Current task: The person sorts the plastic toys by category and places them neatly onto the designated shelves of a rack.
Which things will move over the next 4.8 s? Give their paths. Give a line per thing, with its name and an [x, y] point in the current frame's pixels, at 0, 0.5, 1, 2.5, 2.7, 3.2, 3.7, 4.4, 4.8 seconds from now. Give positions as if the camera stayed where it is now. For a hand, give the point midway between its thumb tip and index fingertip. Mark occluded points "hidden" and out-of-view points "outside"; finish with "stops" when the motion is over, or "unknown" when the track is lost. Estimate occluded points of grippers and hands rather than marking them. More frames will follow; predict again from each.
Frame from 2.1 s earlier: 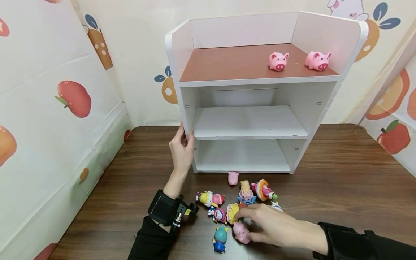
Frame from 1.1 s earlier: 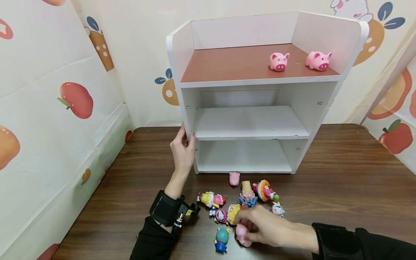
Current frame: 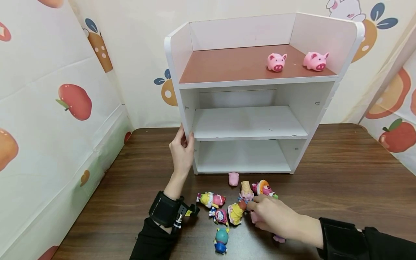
pink toy pig: [255, 217] [258, 218] [257, 220] [257, 232] [258, 232] [256, 228] [256, 227] [257, 228] [257, 221]
right hand: [254, 221] [253, 216] [257, 221] [256, 236] [256, 237] [253, 233] [254, 231] [255, 232] [258, 228]

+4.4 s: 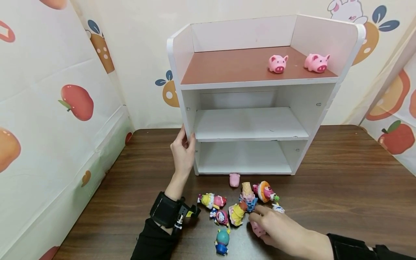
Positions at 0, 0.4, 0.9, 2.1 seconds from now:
pink toy pig: [258, 228] [258, 222] [260, 195] hidden
right hand: [256, 233] [260, 229] [259, 201] unknown

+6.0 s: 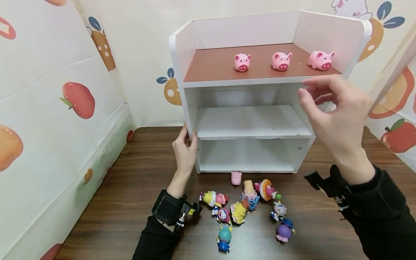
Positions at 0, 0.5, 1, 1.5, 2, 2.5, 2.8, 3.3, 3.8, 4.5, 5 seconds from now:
right hand: [307, 83] [337, 101] [335, 111] [320, 114] [315, 118] stops

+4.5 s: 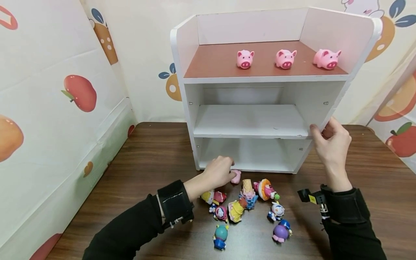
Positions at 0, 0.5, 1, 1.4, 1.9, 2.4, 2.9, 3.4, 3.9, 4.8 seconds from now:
left hand: [235, 171] [236, 178] [236, 179] [239, 179] [236, 179] [234, 179] [233, 179] [233, 183] [232, 185] [231, 177]

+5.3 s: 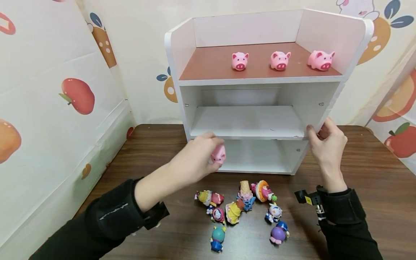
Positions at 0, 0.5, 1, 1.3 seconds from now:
pink toy pig: [218, 154] [207, 115] [200, 70] [200, 60]
left hand: [223, 155] [209, 117] [197, 73] [193, 62]

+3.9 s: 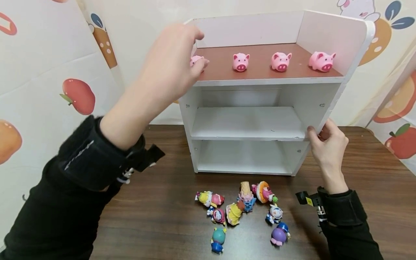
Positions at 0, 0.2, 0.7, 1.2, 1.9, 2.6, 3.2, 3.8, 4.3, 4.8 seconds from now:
small figurine with magenta head: [217, 216] [217, 216] [217, 216] [217, 216] [217, 216] [224, 216] [222, 209] stops
left hand: [203, 51] [206, 67] [211, 129] [218, 184] [222, 218] [220, 222] [223, 215] stops

